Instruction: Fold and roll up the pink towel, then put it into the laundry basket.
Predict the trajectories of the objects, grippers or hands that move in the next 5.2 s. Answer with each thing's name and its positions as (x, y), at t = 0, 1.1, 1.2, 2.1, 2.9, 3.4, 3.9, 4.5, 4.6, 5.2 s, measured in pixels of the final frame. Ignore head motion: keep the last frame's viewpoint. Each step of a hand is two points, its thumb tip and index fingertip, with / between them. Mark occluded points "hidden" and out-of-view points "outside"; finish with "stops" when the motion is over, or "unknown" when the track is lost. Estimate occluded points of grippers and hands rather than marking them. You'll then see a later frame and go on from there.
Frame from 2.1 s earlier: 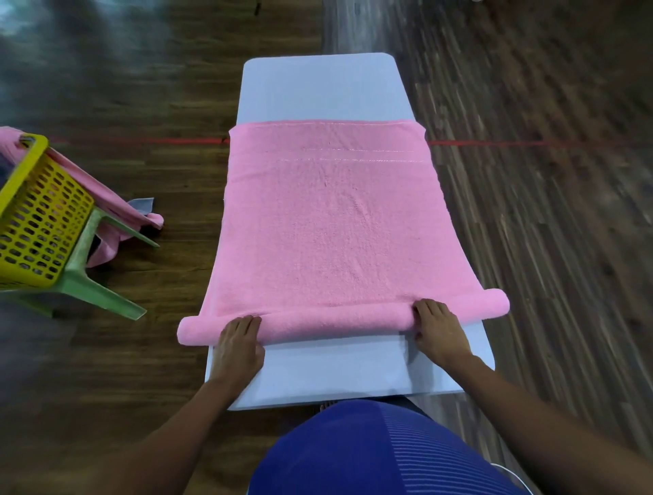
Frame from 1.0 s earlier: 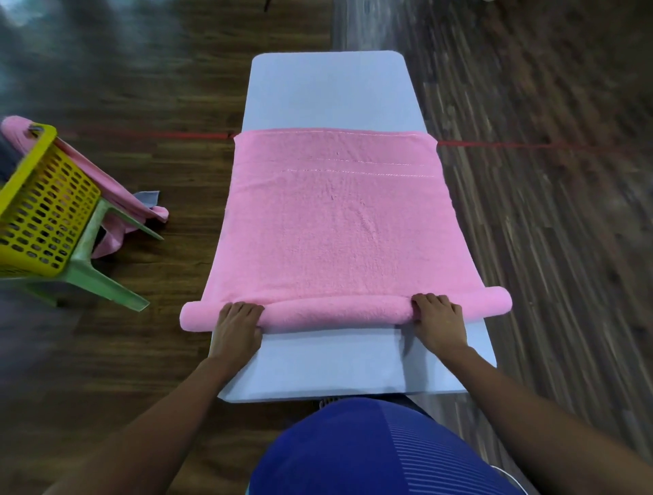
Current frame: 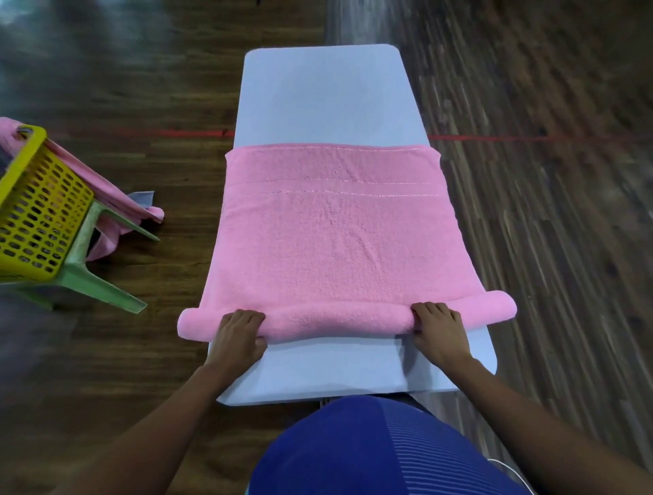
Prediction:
pink towel: (339, 248) (344, 269) (344, 264) (345, 277) (346, 285) (345, 283) (347, 301) (343, 295) (343, 303) (343, 293)
left hand: (258, 343)/(260, 325) (267, 330)/(265, 321) (261, 318)/(259, 304) (268, 329)/(263, 319) (270, 325)/(261, 322) (264, 337)/(263, 307) (267, 322)/(260, 318) (267, 326)/(262, 310) (270, 320)/(261, 314) (270, 315)/(268, 278)
right hand: (419, 334)/(417, 316) (421, 321)/(420, 313) (422, 311)/(426, 301) (416, 325)/(417, 319) (412, 317)/(414, 316) (416, 333)/(414, 305) (410, 320)/(410, 299) (412, 317)/(409, 295) (409, 316)/(408, 303) (403, 313)/(408, 273)

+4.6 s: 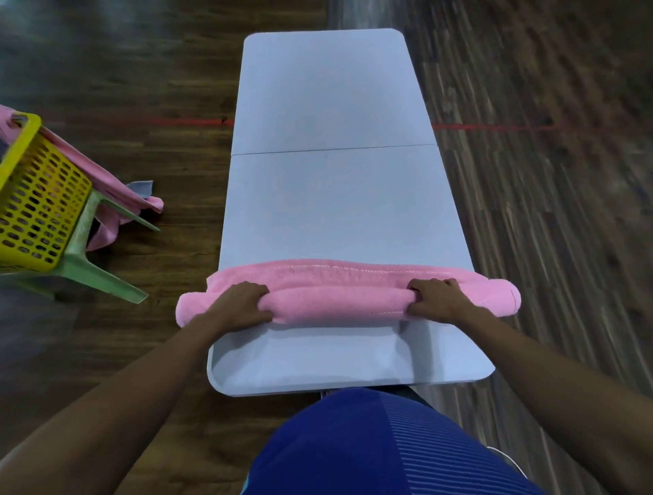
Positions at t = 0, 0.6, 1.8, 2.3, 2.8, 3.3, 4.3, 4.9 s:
pink towel: (345, 296) (345, 286) (347, 270) (339, 272) (348, 274) (285, 280) outside outside
left hand: (271, 313)/(263, 307) (271, 308)/(269, 271) (337, 271)/(316, 274) (314, 296)/(314, 291) (285, 326)/(263, 303) (208, 347)/(192, 336) outside outside
right hand: (411, 309)/(410, 297) (405, 306)/(411, 266) (353, 258)/(377, 264) (313, 279)/(369, 239) (338, 285)/(369, 238) (276, 291)/(286, 236) outside outside

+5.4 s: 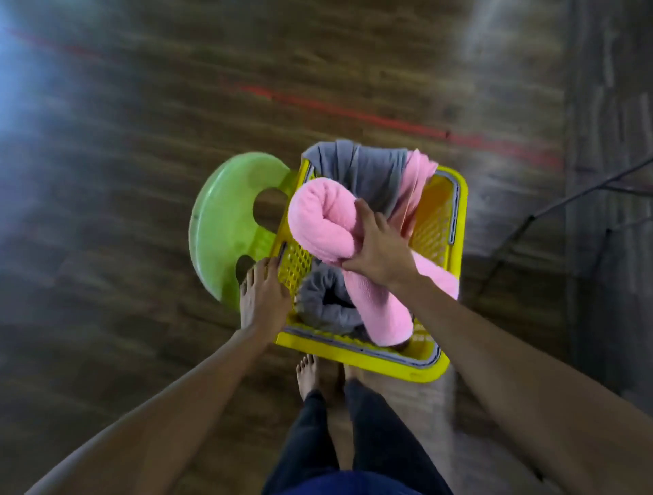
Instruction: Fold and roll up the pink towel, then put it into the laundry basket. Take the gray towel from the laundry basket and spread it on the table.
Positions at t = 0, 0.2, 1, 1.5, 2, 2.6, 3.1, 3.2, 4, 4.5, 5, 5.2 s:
pink towel: (355, 260) (361, 290) (344, 303) (360, 298) stops
pink towel: (413, 184) (413, 184) (413, 184) (413, 184) (413, 184) (413, 184) (413, 184) (413, 184) (414, 179) (450, 162) (470, 131) (473, 123)
left hand: (279, 288)/(274, 261) (284, 291)/(275, 266) (286, 299)/(276, 265) (375, 292)/(381, 280) (561, 296)/(565, 293) (524, 229)/(527, 223) (455, 204)/(453, 199) (451, 197)/(448, 194) (417, 174)/(413, 176) (453, 148)/(454, 150) (464, 117)/(466, 131) (462, 99)/(475, 103)
right hand: (333, 263)/(362, 201) (337, 297)/(343, 245) (337, 320)/(338, 277) (415, 307)/(417, 292) (615, 317)/(608, 308) (574, 218)/(562, 213) (479, 167)/(471, 169) (465, 162)/(457, 165) (420, 159)/(419, 160) (453, 140)/(451, 143) (464, 74)/(466, 80) (465, 70)/(472, 73)

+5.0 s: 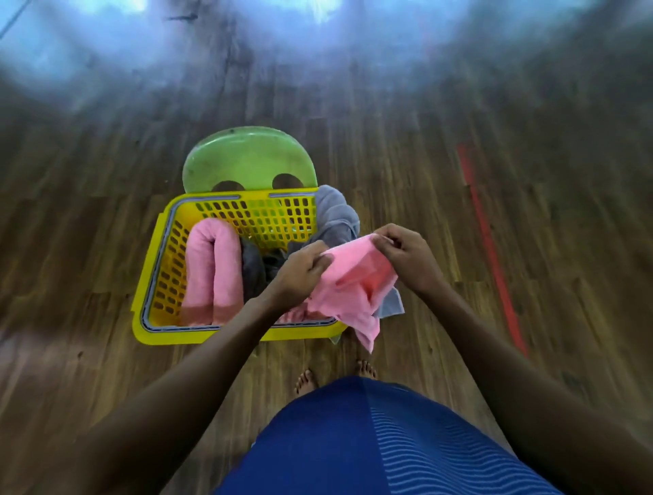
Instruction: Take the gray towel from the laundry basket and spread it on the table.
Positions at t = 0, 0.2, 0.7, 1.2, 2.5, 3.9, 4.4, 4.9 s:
pink towel: (349, 286) (352, 282) (348, 275) (361, 268) (358, 257) (361, 239) (362, 246) (383, 230)
left hand: (331, 255)/(323, 266) (332, 237)/(330, 249) (350, 213)/(341, 227) (307, 212)/(312, 213) (357, 149)/(365, 158) (398, 127)/(380, 149) (401, 114)/(396, 138) (383, 154)/(367, 173)
right hand: (375, 238)/(373, 245) (386, 240)/(386, 248) (368, 218)/(378, 235) (402, 209)/(408, 229) (402, 197)/(401, 209) (454, 83)/(452, 81) (409, 116)/(396, 145) (518, 75)/(501, 77)

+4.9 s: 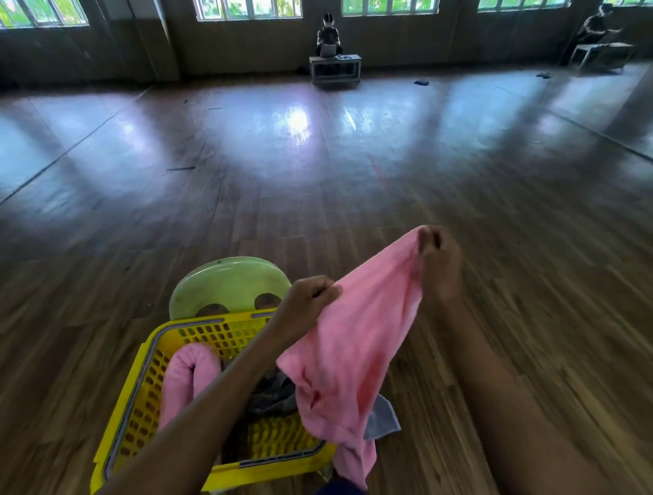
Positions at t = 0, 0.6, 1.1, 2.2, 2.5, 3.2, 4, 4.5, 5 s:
pink towel: (352, 347) (348, 364) (348, 366) (368, 345) (380, 343) (463, 361) hidden hidden hidden
left hand: (341, 287)/(331, 303) (353, 283)/(352, 298) (349, 280)/(347, 295) (357, 279)/(346, 290) (366, 272)/(357, 282) (487, 281)/(468, 291) unknown
right hand: (426, 230)/(415, 230) (364, 274)/(366, 288) (352, 284)/(351, 295) (388, 270)/(384, 280) (387, 268)/(379, 265) (532, 288)/(534, 310) unknown

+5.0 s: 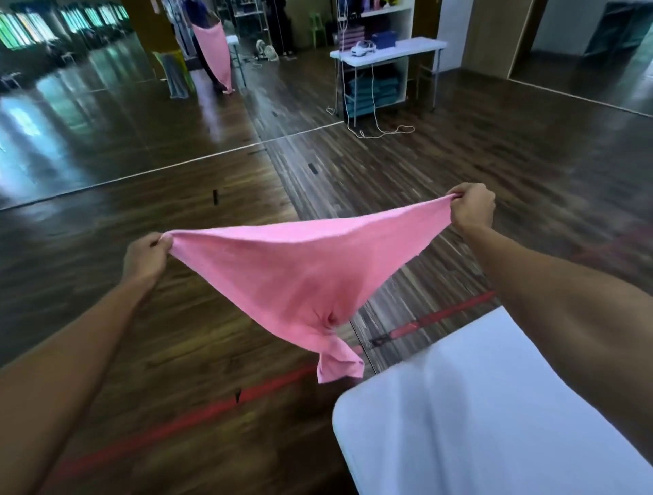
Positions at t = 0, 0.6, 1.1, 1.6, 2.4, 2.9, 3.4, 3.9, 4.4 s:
pink towel: (311, 276) (450, 373) (441, 393) (425, 381) (442, 399) outside outside outside outside
left hand: (170, 238)/(175, 247) outside outside outside outside outside unknown
right hand: (468, 202)/(450, 194) outside outside (618, 467)/(609, 446) outside outside unknown

